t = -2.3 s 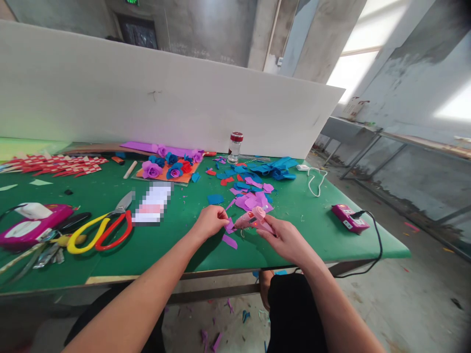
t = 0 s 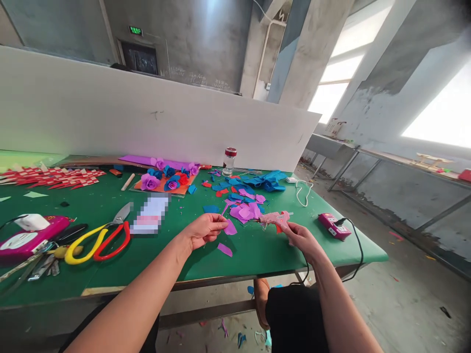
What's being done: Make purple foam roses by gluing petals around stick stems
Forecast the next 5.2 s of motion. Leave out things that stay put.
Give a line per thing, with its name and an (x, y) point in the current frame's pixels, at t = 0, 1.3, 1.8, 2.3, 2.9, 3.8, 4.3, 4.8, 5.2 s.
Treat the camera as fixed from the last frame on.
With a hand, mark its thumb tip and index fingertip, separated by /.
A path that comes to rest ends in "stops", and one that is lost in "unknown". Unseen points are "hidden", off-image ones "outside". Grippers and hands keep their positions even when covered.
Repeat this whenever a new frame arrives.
pink hot glue gun: (277, 220) (284, 227) stops
purple foam petal: (230, 227) (238, 205) (236, 204) (235, 204) (236, 204) (235, 204) (233, 204) (232, 208) (228, 210)
left hand: (230, 225)/(224, 225) (223, 210)/(220, 217) (229, 212)/(223, 216) (229, 214)/(225, 216) (232, 216)/(228, 218) (232, 217)/(228, 217) (232, 216)/(228, 217) (223, 213)/(223, 208) (224, 214)/(227, 213)
right hand: (280, 225)/(279, 232) (240, 205)/(237, 210) (237, 206)/(233, 211) (236, 207)/(231, 212) (236, 207)/(232, 210) (235, 207)/(232, 213) (234, 208)/(230, 210) (227, 216)/(231, 203) (224, 220)/(226, 209)

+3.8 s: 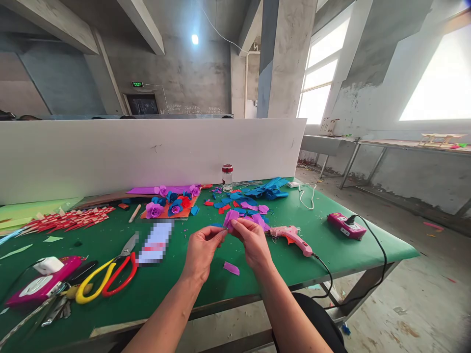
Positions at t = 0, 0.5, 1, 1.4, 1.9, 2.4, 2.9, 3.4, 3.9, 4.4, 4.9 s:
stick stem with purple tip: (225, 227) (224, 227) (224, 233) (222, 237) (224, 235) (223, 233) (224, 232) (223, 233) (219, 233) stops
purple foam petal: (232, 219) (230, 218) (229, 223) (225, 225) (222, 222) (221, 221) (220, 220) (219, 221) (215, 220) stops
left hand: (231, 232)/(228, 233) (230, 231)/(227, 233) (222, 229)/(222, 225) (222, 230)/(225, 229) (220, 227)/(220, 226) (219, 226)/(220, 226) (222, 227)/(222, 229) (222, 229)/(223, 232) (220, 227)/(219, 234) stops
right hand: (232, 221)/(231, 228) (231, 222)/(229, 225) (225, 231)/(229, 218) (221, 236)/(224, 225) (217, 237)/(222, 229) (223, 229)/(224, 232) (223, 230)/(224, 233) (221, 231)/(223, 236) (219, 233)/(220, 239) stops

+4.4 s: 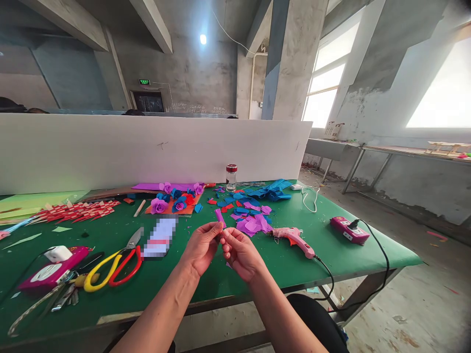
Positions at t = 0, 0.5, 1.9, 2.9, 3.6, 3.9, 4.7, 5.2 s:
stick stem with purple tip: (224, 229) (222, 228) (225, 227) (223, 230) (224, 233) (221, 232) (235, 224) (231, 225)
purple foam petal: (220, 217) (219, 216) (223, 216) (220, 220) (220, 221) (218, 222) (235, 212) (229, 215)
left hand: (225, 224)/(225, 229) (226, 223)/(223, 230) (230, 226)/(230, 232) (227, 231)/(223, 240) (226, 231)/(229, 236) (226, 233)/(220, 238) (228, 234)/(228, 235) (230, 233)/(233, 229)
right hand: (225, 231)/(224, 236) (224, 231)/(224, 237) (227, 235)/(226, 241) (228, 250)/(231, 253) (229, 249)/(231, 253) (226, 250)/(226, 251) (236, 240)/(236, 243) (234, 241)/(233, 246)

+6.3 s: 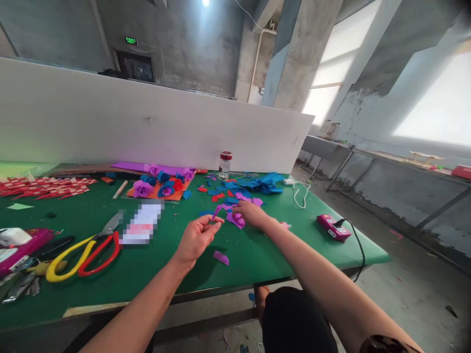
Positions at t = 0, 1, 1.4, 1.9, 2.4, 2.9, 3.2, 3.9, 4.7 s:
pink hot glue gun: (284, 226) (278, 228) (279, 228) (274, 220) (257, 228) (255, 228) (254, 227) (248, 231) (247, 231)
stick stem with purple tip: (213, 218) (216, 218) (218, 220) (218, 222) stops
left hand: (223, 222)/(223, 224) (226, 234)/(221, 238) (224, 235)/(220, 238) (223, 237)/(220, 238) stops
right hand: (241, 216)/(234, 217) (284, 225)/(284, 232) (282, 231)/(290, 241) (280, 227)/(282, 226) (261, 240)/(262, 238) (257, 239)/(260, 244) (256, 238)/(257, 243) (252, 242)/(253, 245) (252, 243)/(254, 246)

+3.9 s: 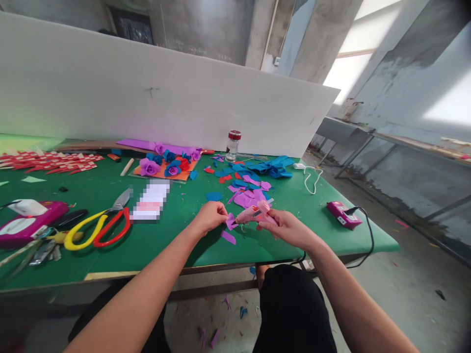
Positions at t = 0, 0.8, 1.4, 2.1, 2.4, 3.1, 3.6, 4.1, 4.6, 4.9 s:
pink hot glue gun: (257, 214) (255, 213) (255, 214) (255, 213) (255, 214) (256, 212) (257, 212) (259, 211) (261, 211) (268, 210)
right hand: (259, 224)/(260, 227) (259, 225)/(260, 228) (258, 225)/(260, 228) (259, 225)/(260, 228) (258, 224)/(261, 228) (259, 223)/(261, 226) (260, 222)/(262, 225) (261, 221)/(263, 222) (263, 219)/(267, 223) (271, 217)/(268, 212)

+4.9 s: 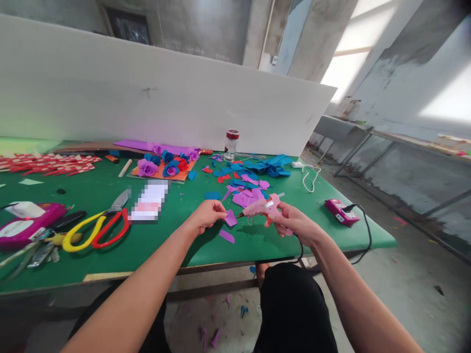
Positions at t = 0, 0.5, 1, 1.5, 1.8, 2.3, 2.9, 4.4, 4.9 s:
pink hot glue gun: (266, 209) (276, 206) (284, 212) stops
stick stem with purple tip: (223, 200) (217, 196) (204, 193) (194, 187) (206, 194) (214, 188) (228, 194) (229, 200) (227, 200)
purple foam petal: (230, 218) (235, 210) (228, 207) (216, 203) (221, 211) (236, 198) (240, 192) (238, 191) (237, 190)
left hand: (231, 215)/(224, 215) (234, 209)/(225, 208) (224, 207)/(216, 207) (214, 201)/(206, 202) (222, 206)/(215, 208) (219, 197)/(220, 199) (233, 204)/(226, 209) (236, 209)/(229, 214) (234, 210)/(228, 215)
right hand: (269, 215)/(266, 210) (280, 210)/(275, 216) (287, 210)/(291, 216) (232, 275)/(237, 277) (233, 201)/(228, 203) (241, 197)/(246, 209) (247, 189)/(246, 204) (243, 191)/(239, 201) (232, 198)/(231, 190)

